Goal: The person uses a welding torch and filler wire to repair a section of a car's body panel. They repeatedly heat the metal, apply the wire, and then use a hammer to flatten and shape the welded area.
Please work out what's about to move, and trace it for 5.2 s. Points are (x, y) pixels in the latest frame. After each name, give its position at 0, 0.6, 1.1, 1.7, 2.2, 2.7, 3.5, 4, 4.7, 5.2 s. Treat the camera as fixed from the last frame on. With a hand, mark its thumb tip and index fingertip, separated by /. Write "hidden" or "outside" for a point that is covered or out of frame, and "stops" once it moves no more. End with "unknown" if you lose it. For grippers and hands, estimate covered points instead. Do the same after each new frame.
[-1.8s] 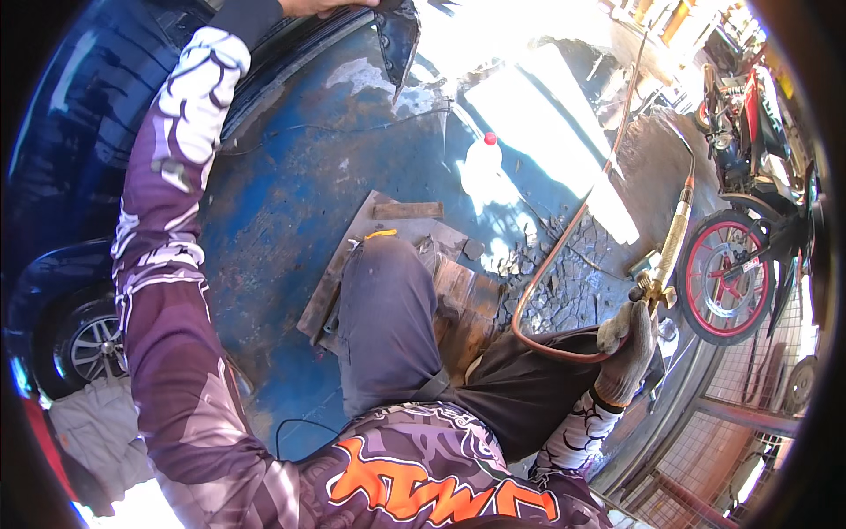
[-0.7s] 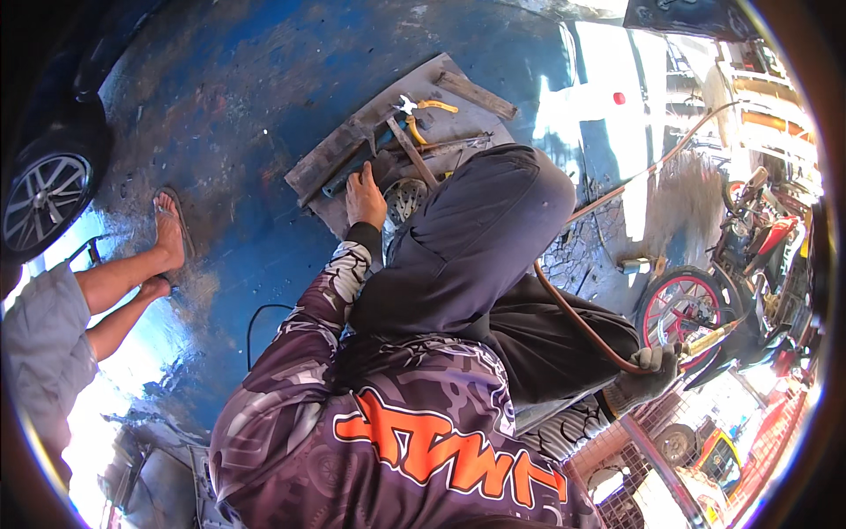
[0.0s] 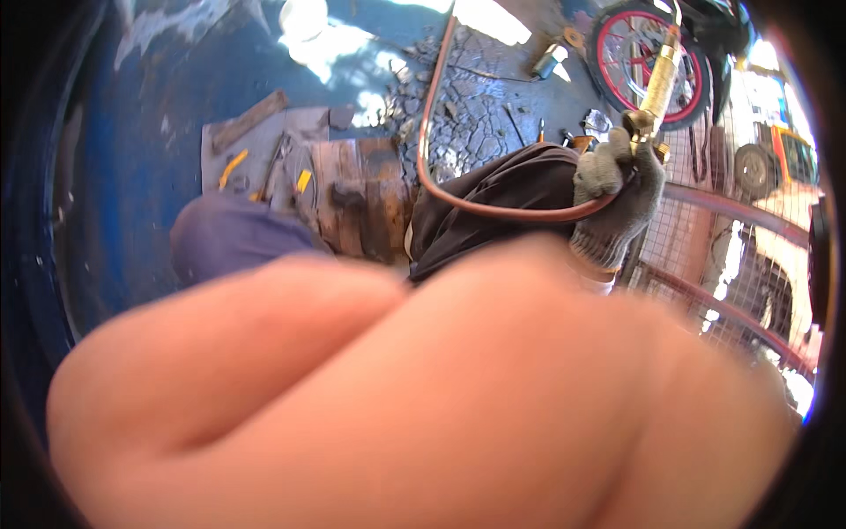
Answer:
brass gas welding torch: (657, 87) (658, 92) (637, 106) (652, 88) (651, 85) (653, 79) (367, 75) (263, 19) (253, 10) (253, 9)
coil of filler wire: (282, 165) (282, 165) (282, 165) (282, 165) (286, 152) (187, 190) (102, 243) (47, 115) hidden hidden
left hand: (461, 349)/(503, 311) (402, 405)/(423, 368) outside (219, 181)/(218, 182) (296, 168)/(287, 166) (198, 189)/(204, 175) (71, 255)/(90, 226) unknown
right hand: (648, 152)/(634, 117) (649, 140)/(630, 104) (651, 134)/(632, 103) (647, 140)/(633, 106) (642, 137)/(627, 103) (626, 133)/(611, 106) (430, 231)/(422, 120) (333, 160)/(324, 59) (316, 140)/(313, 42) (316, 142)/(311, 46)

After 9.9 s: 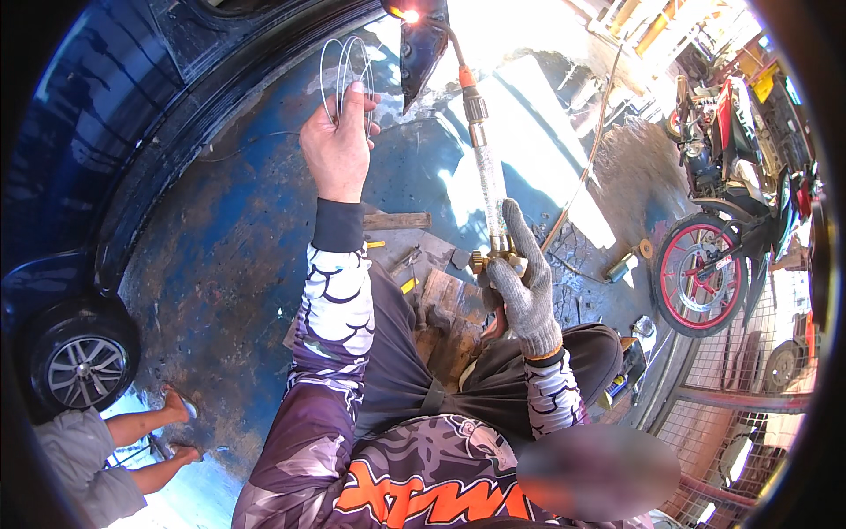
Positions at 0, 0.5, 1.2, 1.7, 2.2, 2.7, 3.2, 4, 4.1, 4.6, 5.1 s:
brass gas welding torch: (486, 169) (486, 170) (486, 170) (486, 171) (487, 171) (489, 196) (506, 253) (556, 159) (552, 160) (549, 171) (536, 152)
coil of filler wire: (346, 86) (348, 86) (348, 85) (346, 85) (340, 85) (326, 132) (352, 200) (374, 140) (379, 142) (390, 144) (386, 140)
left hand: (356, 86)/(372, 104) (358, 85)/(373, 104) (359, 85)/(371, 102) (357, 85)/(372, 104) (352, 85)/(366, 103) (322, 125)/(345, 130) (341, 202)/(367, 205) (368, 137)/(401, 168) (374, 142)/(405, 176) (384, 147)/(414, 178) (386, 145)/(409, 179)
right hand: (490, 266)/(504, 212) (490, 264)/(507, 209) (489, 267)/(505, 212) (490, 265)/(508, 209) (488, 268)/(503, 213) (497, 302)/(510, 242) (515, 352)/(526, 290) (595, 327)/(605, 224) (594, 321)/(600, 222) (591, 308)/(591, 221) (597, 295)/(583, 196)

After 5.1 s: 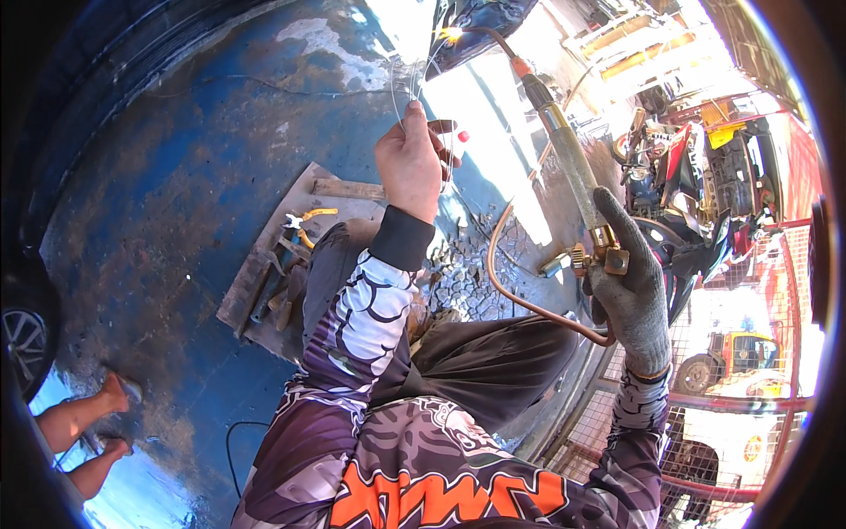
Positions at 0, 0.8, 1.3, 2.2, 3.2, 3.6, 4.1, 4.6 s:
right hand: (602, 285)/(600, 202) (610, 283)/(606, 201) (612, 280)/(606, 199) (614, 278)/(608, 200) (610, 271)/(610, 196) (609, 264)/(613, 193) (611, 277)/(608, 200) (611, 279)/(608, 203)

